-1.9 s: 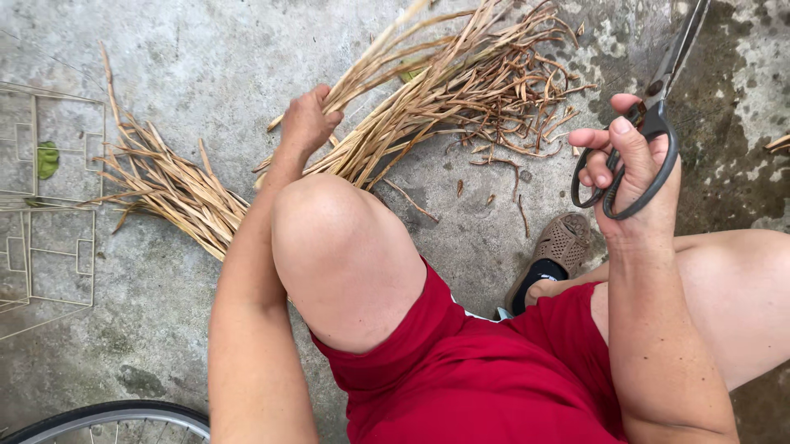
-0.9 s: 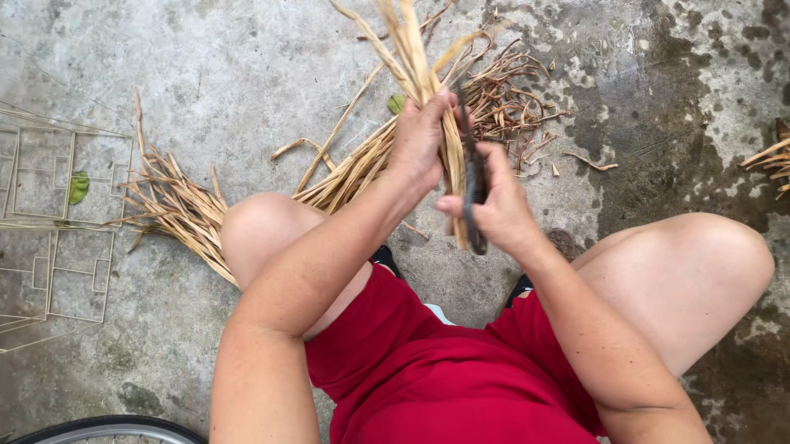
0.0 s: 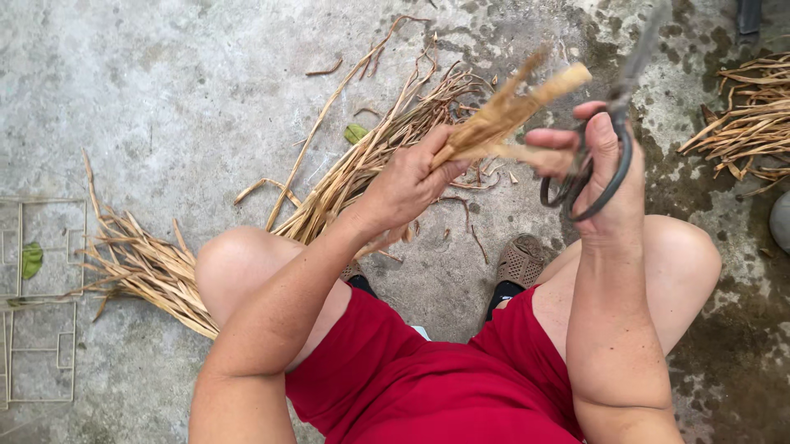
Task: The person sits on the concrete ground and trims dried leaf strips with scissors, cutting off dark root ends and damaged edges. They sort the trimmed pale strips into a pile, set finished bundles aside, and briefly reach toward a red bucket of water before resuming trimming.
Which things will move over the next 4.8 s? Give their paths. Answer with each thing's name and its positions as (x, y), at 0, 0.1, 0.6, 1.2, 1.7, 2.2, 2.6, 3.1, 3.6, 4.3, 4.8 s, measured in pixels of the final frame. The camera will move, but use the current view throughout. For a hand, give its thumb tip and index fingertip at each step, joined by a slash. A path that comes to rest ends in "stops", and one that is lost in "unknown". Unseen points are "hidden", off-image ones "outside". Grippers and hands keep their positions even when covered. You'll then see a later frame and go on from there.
large black-handled scissors: (614, 111) (642, 110) (564, 124) (569, 121) (569, 126) (504, 154) (490, 151) (487, 155) (543, 141) (495, 158) (489, 159)
small bunch of dried leaf strips: (451, 150) (454, 152) (487, 180) (471, 178) (468, 185) (432, 167) (438, 179) stops
left hand: (468, 166)/(467, 148) (468, 163)/(473, 156) (493, 189)/(497, 189) (484, 178)/(490, 162) (486, 187)/(493, 164) (452, 156)/(441, 132) (462, 164)/(448, 143) (454, 163)/(451, 152) (445, 162)/(449, 153) (431, 153)/(437, 146) (450, 164)/(455, 161)
right hand: (598, 121)/(567, 116) (598, 122)/(595, 110) (502, 159)/(534, 125) (517, 157)/(545, 114) (527, 156)/(548, 113) (468, 202)/(492, 144) (447, 194)/(491, 135) (447, 198)/(482, 147) (503, 169)/(503, 151) (464, 198)/(478, 148) (460, 200)/(475, 154)

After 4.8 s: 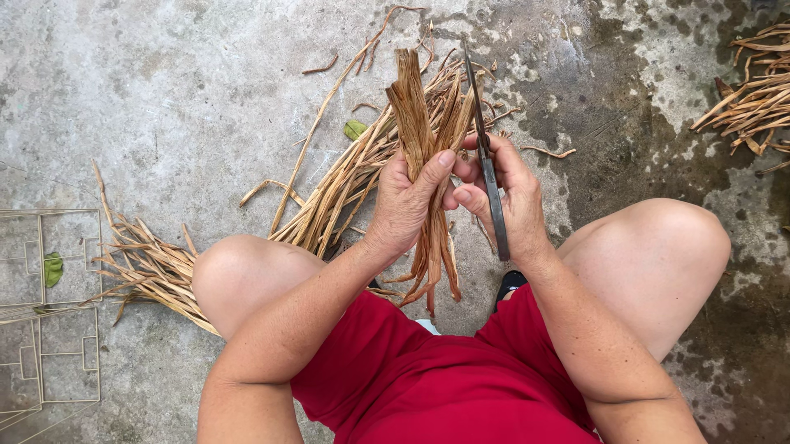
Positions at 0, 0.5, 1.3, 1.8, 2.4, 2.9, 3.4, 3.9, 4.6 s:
large black-handled scissors: (484, 148) (524, 134) (480, 151) (478, 154) (491, 144) (480, 156) (484, 154) (517, 141) (549, 120)
small bunch of dried leaf strips: (432, 175) (434, 180) (437, 180) (428, 181) (443, 185) (436, 191) (442, 190) (440, 191) (458, 187)
left hand: (444, 155)/(450, 152) (450, 154)/(451, 140) (438, 144)/(448, 119) (439, 145)/(440, 115) (462, 161)/(461, 146) (442, 145)/(450, 119) (452, 153)/(459, 154) (450, 153)/(463, 147) (488, 178)/(459, 118)
right hand: (456, 192)/(471, 144) (486, 173)/(489, 149) (447, 184)/(467, 151) (442, 186)/(467, 146) (461, 172)/(475, 156) (440, 191)/(473, 148) (444, 188)/(476, 150) (471, 164)/(492, 143) (493, 150)/(514, 121)

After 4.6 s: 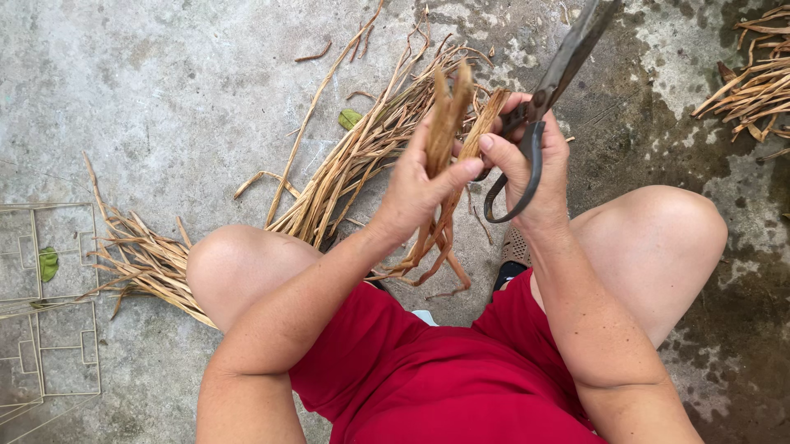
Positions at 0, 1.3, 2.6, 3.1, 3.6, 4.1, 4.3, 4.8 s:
large black-handled scissors: (539, 105) (478, 138) (556, 114) (478, 138) (464, 144) (494, 116) (495, 119) (500, 107)
small bunch of dried leaf strips: (447, 175) (429, 167) (445, 181) (426, 170) (423, 169) (427, 169) (426, 167) (466, 172)
left hand: (477, 166)/(448, 104) (441, 142)/(446, 130) (462, 165)/(472, 156) (437, 139)/(439, 127) (431, 139)/(434, 128) (433, 135)/(438, 123) (436, 130)/(441, 116) (471, 176)/(453, 94)
right hand: (482, 136)/(504, 106) (435, 173)/(468, 123) (488, 139)/(516, 103) (439, 174)/(475, 123) (426, 181)/(462, 137) (446, 162)/(475, 122) (447, 163)/(476, 121) (456, 152)/(488, 112)

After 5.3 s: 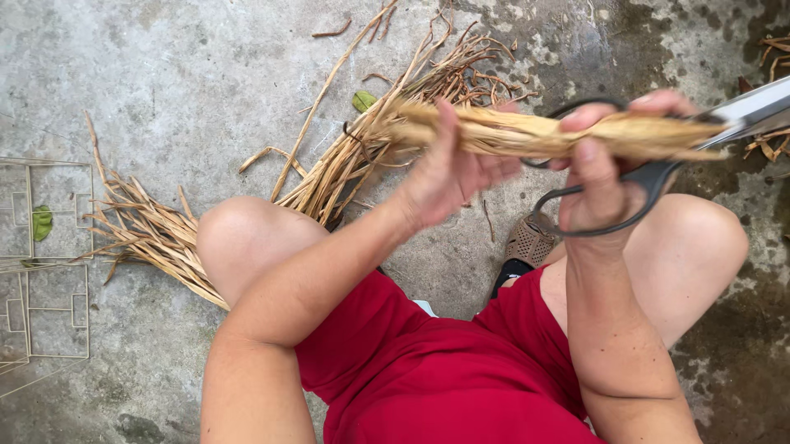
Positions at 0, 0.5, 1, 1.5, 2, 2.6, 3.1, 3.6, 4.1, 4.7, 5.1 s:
large black-handled scissors: (685, 142) (456, 202) (513, 180) (518, 134) (523, 141) (513, 143) (514, 147) (515, 145) (586, 127) (588, 126) (575, 124)
small bunch of dried leaf strips: (531, 133) (316, 74) (291, 93) (373, 88) (396, 99) (425, 115) (421, 114) (427, 119) (415, 95) (409, 101) (409, 109)
left hand: (454, 104)/(514, 115) outside outside (399, 70)/(420, 90) (422, 96)/(446, 124) (445, 129)/(432, 129) (442, 137)/(444, 76) (443, 140)/(459, 80) (423, 109)/(426, 69) (414, 112)/(423, 80) (405, 118)/(422, 118)
right hand: (581, 139)/(634, 107) (438, 242)/(438, 212) (503, 204)/(498, 151) (500, 185)/(512, 120) (495, 193)/(512, 135) (490, 192)/(503, 141) (494, 190)/(503, 145) (494, 187)/(505, 144) (542, 164)/(559, 125) (546, 158)/(551, 130) (561, 151)/(546, 122)

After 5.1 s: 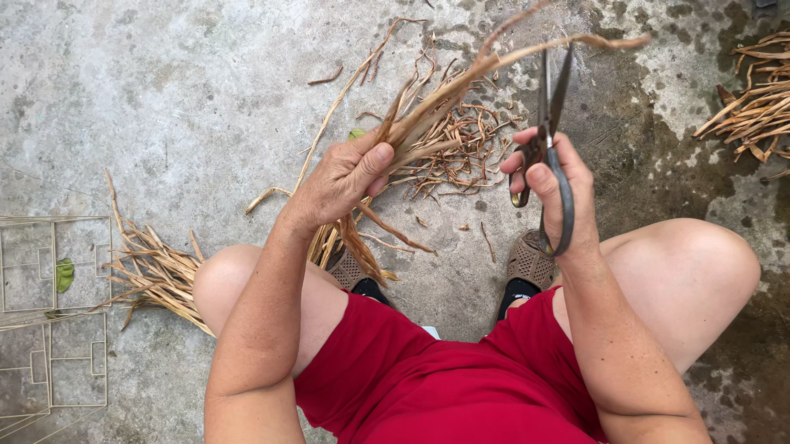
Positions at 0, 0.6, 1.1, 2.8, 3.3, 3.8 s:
large black-handled scissors: (546, 142) (529, 151) (489, 172) hidden hidden (523, 151)
small bunch of dried leaf strips: (389, 142) (374, 144) (389, 143) hidden (192, 309) hidden
left hand: (385, 150)/(404, 149) (391, 148)/(408, 125) (410, 154)/(432, 138) unknown
right hand: (533, 169)/(521, 142) (513, 175)/(505, 158) (477, 206)/(477, 187) unknown

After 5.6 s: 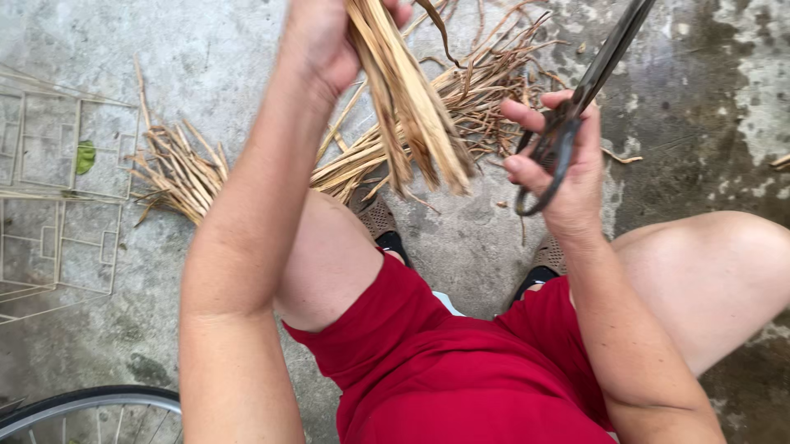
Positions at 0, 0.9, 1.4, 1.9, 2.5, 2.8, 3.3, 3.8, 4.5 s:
large black-handled scissors: (570, 111) (725, 76) outside (729, 108) (687, 101) (606, 120) (596, 120) (623, 128) (631, 114)
thick bunch of dried leaf strips: (383, 55) (604, 134) (569, 150) (561, 126) (539, 113) (528, 104) (524, 104) (525, 112) (515, 106)
left hand: outside (581, 211)/(616, 70) (574, 188)/(586, 157) (565, 147)/(581, 150) (566, 133)/(567, 119) (552, 115)/(552, 99) (552, 116)/(551, 104) (536, 103)/(557, 109) (534, 104)/(546, 110)
right hand: (510, 157)/(550, 108) (622, 136)/(672, 66) (742, 131)/outside (648, 139)/(712, 76) (632, 142)/(672, 83) (558, 168)/(602, 100) (554, 160)/(575, 120) (567, 168)/(600, 121) (578, 144)/(615, 97)

